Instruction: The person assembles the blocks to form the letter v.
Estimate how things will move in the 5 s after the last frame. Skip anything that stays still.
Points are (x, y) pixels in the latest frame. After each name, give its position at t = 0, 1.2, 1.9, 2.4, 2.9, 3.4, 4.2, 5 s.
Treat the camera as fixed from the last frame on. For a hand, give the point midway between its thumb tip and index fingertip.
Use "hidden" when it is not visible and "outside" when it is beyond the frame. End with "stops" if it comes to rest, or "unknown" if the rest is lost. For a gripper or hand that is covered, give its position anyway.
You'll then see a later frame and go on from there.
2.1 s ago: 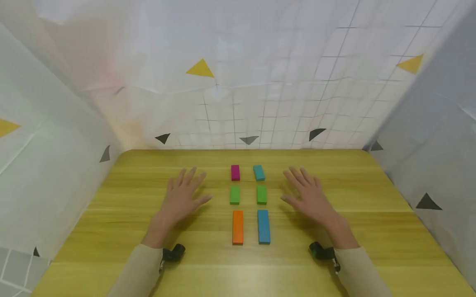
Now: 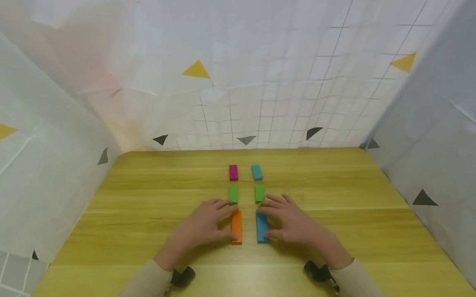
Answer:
long orange block: (237, 227) (236, 227) (235, 227) (237, 238) stops
left hand: (243, 222) (244, 231) (244, 231) (246, 240) stops

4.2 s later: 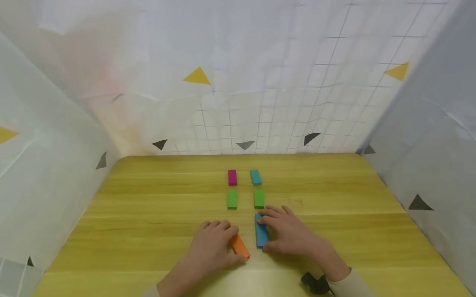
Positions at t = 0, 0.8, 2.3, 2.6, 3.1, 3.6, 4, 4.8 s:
long blue block: hidden (264, 230) (260, 242) stops

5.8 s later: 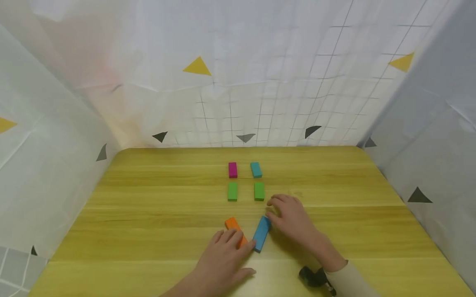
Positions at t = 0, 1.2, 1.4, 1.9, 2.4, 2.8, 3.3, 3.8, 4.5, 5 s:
short green block: (259, 191) (259, 191) (259, 191) (258, 191) (258, 191) (260, 192) (262, 190) (267, 192) (271, 202) (270, 205)
right hand: (272, 210) (267, 193) (266, 194) (264, 195) (265, 195) (266, 193) (268, 193) (273, 196) (276, 207) (274, 209)

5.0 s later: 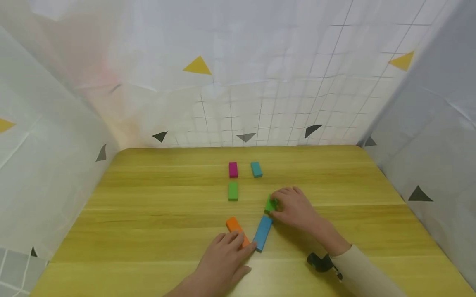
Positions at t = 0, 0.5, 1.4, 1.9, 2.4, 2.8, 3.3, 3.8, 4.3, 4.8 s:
right hand: (275, 208) (275, 210) (275, 212) (275, 212) (275, 211) (273, 201) (268, 188) (267, 178) (264, 171) (260, 169)

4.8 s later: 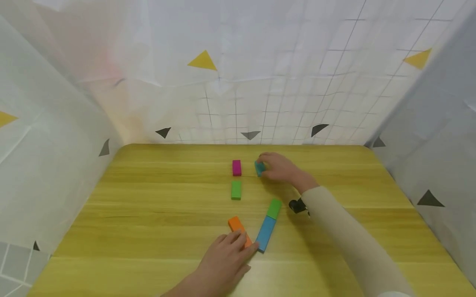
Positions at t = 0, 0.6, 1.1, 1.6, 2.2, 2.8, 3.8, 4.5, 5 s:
short teal block: (260, 168) (260, 168) (260, 168) (261, 167) (266, 170) (270, 174) (278, 183) (281, 189) (281, 189)
right hand: (264, 168) (264, 170) (264, 170) (265, 169) (270, 172) (274, 178) (283, 186) (284, 192) (285, 193)

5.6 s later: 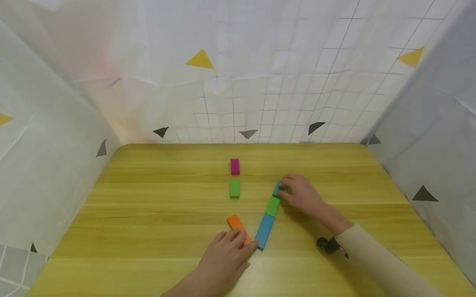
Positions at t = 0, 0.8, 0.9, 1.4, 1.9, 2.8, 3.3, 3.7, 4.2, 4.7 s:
left hand: (259, 254) (259, 254) (259, 254) (260, 254) (260, 254) (259, 248) (251, 231) (240, 214) (236, 203) (235, 193)

